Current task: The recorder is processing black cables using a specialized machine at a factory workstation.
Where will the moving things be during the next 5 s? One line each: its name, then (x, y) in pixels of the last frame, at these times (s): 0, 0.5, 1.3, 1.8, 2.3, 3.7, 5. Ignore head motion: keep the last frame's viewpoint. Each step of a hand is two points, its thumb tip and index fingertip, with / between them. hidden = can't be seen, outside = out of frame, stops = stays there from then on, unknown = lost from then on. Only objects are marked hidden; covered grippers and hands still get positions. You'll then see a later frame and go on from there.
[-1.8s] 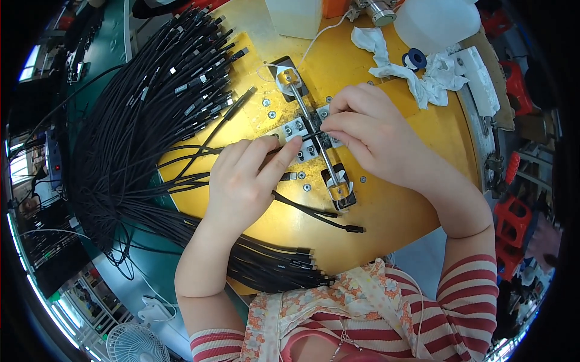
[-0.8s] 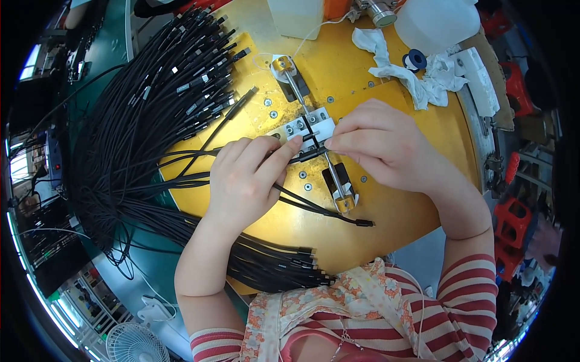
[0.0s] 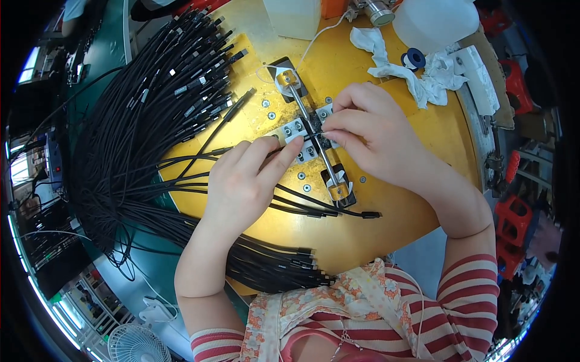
black cable: (311, 137) (309, 137) (235, 174) hidden hidden hidden hidden
black cable: (368, 214) (289, 191) (367, 206) (313, 159) (310, 160) (309, 136) hidden
left hand: (275, 167)/(297, 140) (275, 168)/(299, 141) (302, 242)/(303, 207) (299, 180)/(296, 152) (302, 172)/(302, 154) (273, 165)/(296, 140) (241, 179)/(239, 173)
right hand: (333, 137)/(334, 130) (341, 190)/(332, 178) (340, 225)/(321, 219) (340, 160)/(336, 149) (334, 161)/(334, 155) (341, 150)/(328, 138) (342, 167)/(335, 154)

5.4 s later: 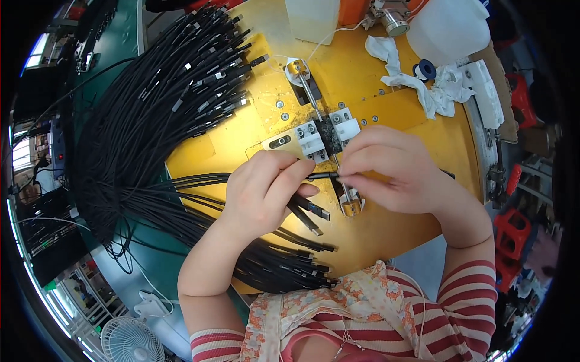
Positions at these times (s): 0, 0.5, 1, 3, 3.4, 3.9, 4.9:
small bunch of black cables: (313, 192) (306, 175) (306, 175) (303, 191) (308, 171) (320, 201) (317, 142)
left hand: (312, 183)/(309, 162) (285, 171)/(313, 141) (285, 166)/(310, 140) (287, 173)/(312, 142) (282, 171)/(304, 144) (310, 210)/(310, 193) (289, 167)/(306, 144)
right hand: (347, 187)/(344, 173) (343, 142)/(341, 137) (345, 154)/(345, 147) (328, 207)/(327, 190) (349, 179)/(335, 167) (345, 203)/(342, 198) (352, 148)/(344, 137)

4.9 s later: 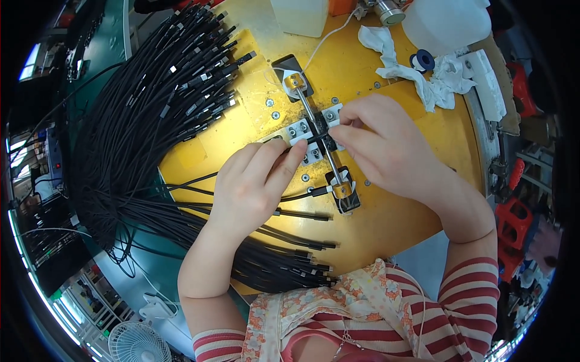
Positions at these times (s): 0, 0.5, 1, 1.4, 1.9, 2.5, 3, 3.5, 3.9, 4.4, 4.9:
small bunch of black cables: (311, 141) (313, 140) (305, 235) hidden hidden hidden hidden hidden hidden hidden hidden
bunch of black USB cables: hidden hidden hidden hidden (277, 203) (306, 215) (294, 237) (298, 199) (300, 197) (301, 199) (295, 228)
left hand: (283, 167)/(299, 143) (281, 164)/(299, 142) (281, 235)/(271, 230) (158, 162)/(146, 151) (251, 182)/(244, 177) (313, 190)/(312, 167) (307, 205)/(307, 181) (283, 175)/(304, 146) (283, 173)/(303, 144) (287, 174)/(303, 144) (286, 196)/(293, 167)
right hand: (347, 146)/(339, 135) (349, 152)/(338, 137) (353, 146)/(350, 135) (348, 139)/(349, 132) (346, 151)/(343, 140) (358, 188)/(350, 179) (340, 194)/(335, 188) (344, 146)/(340, 138) (349, 154)/(345, 141) (348, 190)/(338, 178) (348, 178)/(338, 172)

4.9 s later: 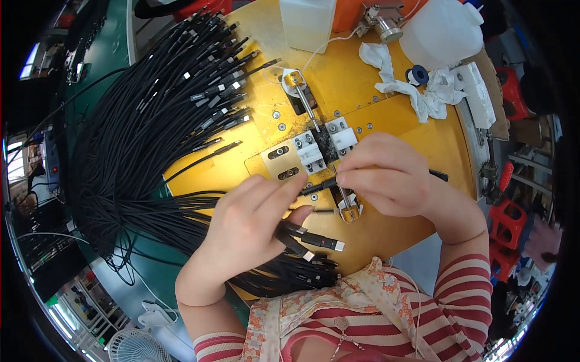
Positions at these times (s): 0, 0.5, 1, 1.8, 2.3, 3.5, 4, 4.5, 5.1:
bunch of black USB cables: (302, 233) (307, 222) (304, 215) (309, 204) (308, 205) (303, 249) (315, 234) (320, 221) (314, 219)
left hand: (292, 203)/(299, 176) (304, 201)/(309, 183) (306, 193)/(312, 173) (288, 180)/(309, 153) (290, 180)/(310, 154) (291, 233)/(282, 226) (303, 209)/(306, 199) (304, 203)/(309, 186) (302, 199)/(306, 184)
right hand: (350, 186)/(342, 181) (348, 193)/(342, 189) (347, 185)/(341, 181) (347, 157)/(345, 149) (351, 161)/(343, 147) (323, 232)/(314, 216) (331, 244)/(325, 236) (348, 217)/(337, 210) (336, 192)/(329, 185)

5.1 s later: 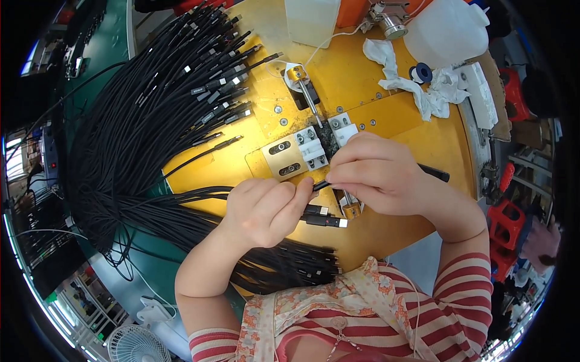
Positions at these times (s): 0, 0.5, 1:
bunch of black USB cables: (315, 214) (310, 189) (310, 186)
left hand: (303, 193)/(308, 179) (289, 186)/(311, 153) (289, 184)/(311, 151)
right hand: (337, 188)/(331, 180) (346, 148)/(344, 143) (345, 170)/(333, 160)

